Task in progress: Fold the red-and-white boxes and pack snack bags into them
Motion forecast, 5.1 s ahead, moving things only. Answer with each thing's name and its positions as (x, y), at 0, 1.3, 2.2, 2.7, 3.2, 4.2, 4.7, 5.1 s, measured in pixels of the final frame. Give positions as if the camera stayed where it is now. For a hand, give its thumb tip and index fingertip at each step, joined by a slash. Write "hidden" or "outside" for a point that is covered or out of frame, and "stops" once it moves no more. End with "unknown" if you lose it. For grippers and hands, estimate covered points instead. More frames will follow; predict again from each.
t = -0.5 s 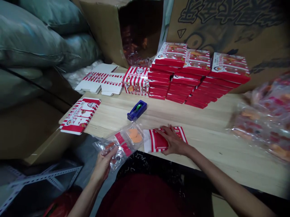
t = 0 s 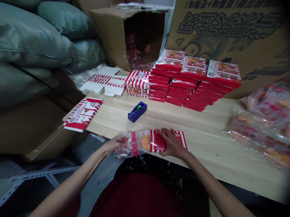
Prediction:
red-and-white striped box: (165, 141) (176, 138) (181, 143) (175, 149) (166, 176) (164, 176) (165, 172) (164, 173)
clear plastic snack bag: (134, 144) (175, 129) (181, 141) (179, 138) hidden hidden hidden hidden
left hand: (130, 146)/(131, 142) (165, 138)/(169, 121) (173, 133)/(176, 126) (170, 131)/(174, 129) (163, 152)/(165, 147) (163, 151)/(168, 152) (167, 149)/(171, 148) (164, 149)/(169, 149)
right hand: (162, 151)/(157, 130) (163, 143)/(192, 129) (195, 143)/(195, 144) (197, 140)/(189, 134) (182, 158)/(180, 154) (178, 159)/(173, 155) (174, 152)/(170, 148) (176, 156)/(169, 148)

